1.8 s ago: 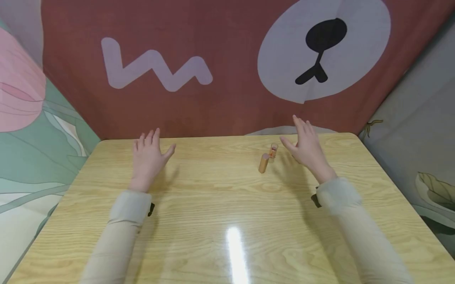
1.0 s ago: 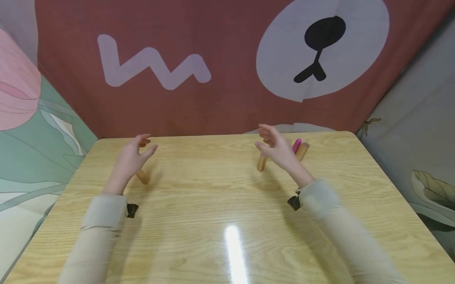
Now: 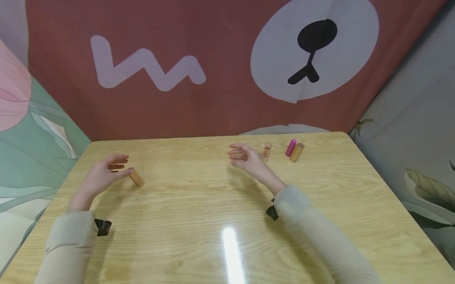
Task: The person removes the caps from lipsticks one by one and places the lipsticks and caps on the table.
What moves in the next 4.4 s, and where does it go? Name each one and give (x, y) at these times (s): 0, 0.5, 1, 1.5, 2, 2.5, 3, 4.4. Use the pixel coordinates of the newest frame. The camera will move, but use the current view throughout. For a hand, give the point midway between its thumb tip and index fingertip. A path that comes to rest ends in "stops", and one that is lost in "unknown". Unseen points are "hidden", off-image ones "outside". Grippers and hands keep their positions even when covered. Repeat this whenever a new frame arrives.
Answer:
rose-gold lipstick base: (139, 182) (139, 182) (143, 181) (164, 178) (185, 173) (198, 173) (201, 169) (203, 168)
rose-gold lipstick cap: (134, 175) (135, 175) (138, 173) (156, 170) (176, 166) (188, 165) (192, 161) (195, 156)
left hand: (133, 163) (136, 174) (139, 172) (156, 168) (175, 166) (187, 166) (194, 163) (195, 152)
right hand: (232, 154) (231, 156) (229, 155) (221, 157) (210, 161) (205, 165) (200, 168) (199, 164)

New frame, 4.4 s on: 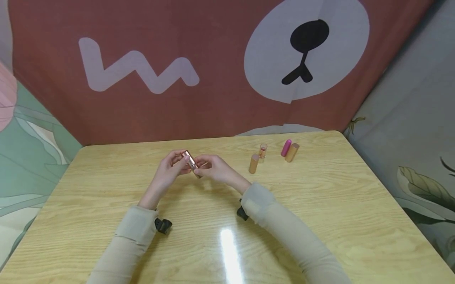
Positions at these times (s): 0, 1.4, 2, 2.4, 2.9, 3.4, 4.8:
rose-gold lipstick base: (198, 171) (204, 170) (212, 169) (218, 172) (221, 175) (224, 177) (225, 178)
rose-gold lipstick cap: (189, 159) (178, 157) (171, 163) (164, 166) (155, 170) (153, 175) (154, 177)
left hand: (190, 154) (178, 152) (173, 159) (168, 163) (159, 169) (157, 172) (158, 174)
right hand: (194, 167) (203, 171) (210, 165) (217, 169) (220, 172) (224, 174) (226, 176)

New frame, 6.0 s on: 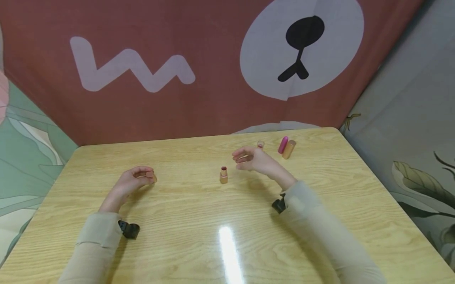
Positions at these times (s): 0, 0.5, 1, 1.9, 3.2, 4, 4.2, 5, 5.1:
rose-gold lipstick base: (250, 166) (250, 166) (250, 166) (250, 167) (249, 162) (237, 157) (233, 157) (222, 159) (221, 159)
rose-gold lipstick cap: (252, 158) (252, 158) (252, 158) (252, 158) (247, 149) (227, 146) (221, 146) (210, 150) (210, 149)
left hand: (156, 174) (156, 174) (156, 175) (155, 174) (168, 160) (196, 153) (201, 152) (209, 149) (208, 148)
right hand: (236, 161) (254, 152) (259, 152) (255, 161) (250, 152) (233, 148) (227, 148) (217, 153) (216, 154)

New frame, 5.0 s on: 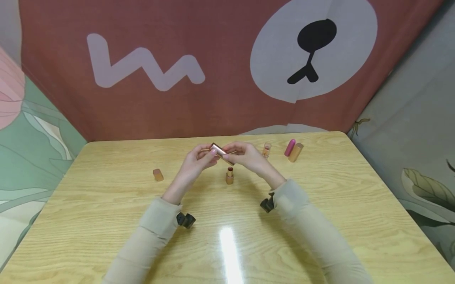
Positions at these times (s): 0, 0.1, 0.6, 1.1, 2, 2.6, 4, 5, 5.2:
rose-gold lipstick base: (230, 160) (229, 160) (228, 161) (228, 162) (234, 155) (243, 154) (249, 162) (249, 167) (249, 168)
rose-gold lipstick cap: (218, 150) (218, 149) (217, 149) (216, 150) (200, 147) (187, 150) (155, 156) (144, 163) (143, 165)
left hand: (217, 149) (216, 149) (216, 146) (215, 146) (198, 145) (186, 146) (156, 150) (146, 160) (146, 162)
right hand: (224, 154) (224, 154) (223, 155) (223, 155) (235, 155) (243, 150) (250, 157) (250, 163) (250, 164)

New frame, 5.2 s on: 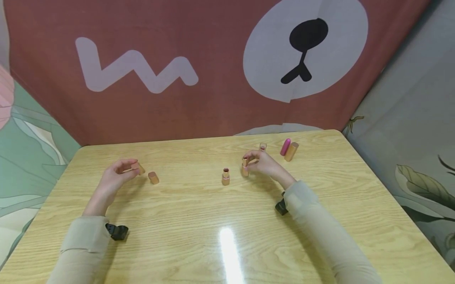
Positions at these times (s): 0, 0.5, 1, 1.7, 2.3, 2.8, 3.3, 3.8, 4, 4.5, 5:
rose-gold lipstick cap: (138, 168) (138, 175) (139, 176) (140, 178) stops
left hand: (140, 165) (140, 170) (140, 172) (143, 175) stops
right hand: (246, 164) (246, 166) (247, 167) (247, 167) (247, 168) (248, 167) (252, 161) (260, 145) (265, 141) (270, 142) (266, 150)

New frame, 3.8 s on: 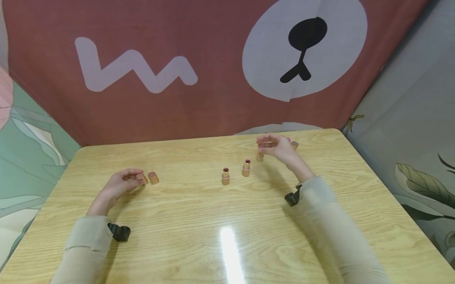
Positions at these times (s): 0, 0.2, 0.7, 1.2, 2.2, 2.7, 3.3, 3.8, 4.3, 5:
pink and silver lipstick: (260, 156) (260, 156) (260, 156) (260, 156) (261, 155) (261, 149) (242, 151) (230, 159) (228, 164) (221, 163)
clear lipstick cap: (262, 146) (262, 146) (262, 146) (262, 146) (263, 146) (264, 139) (236, 137) (220, 147) (218, 152) (212, 149)
left hand: (145, 176) (145, 176) (144, 176) (143, 176) (136, 161) (152, 153) (196, 151) (214, 150) (219, 152) (213, 146)
right hand: (260, 145) (264, 141) (270, 142) (266, 149) (265, 150) (265, 141) (241, 141) (226, 151) (223, 156) (220, 159)

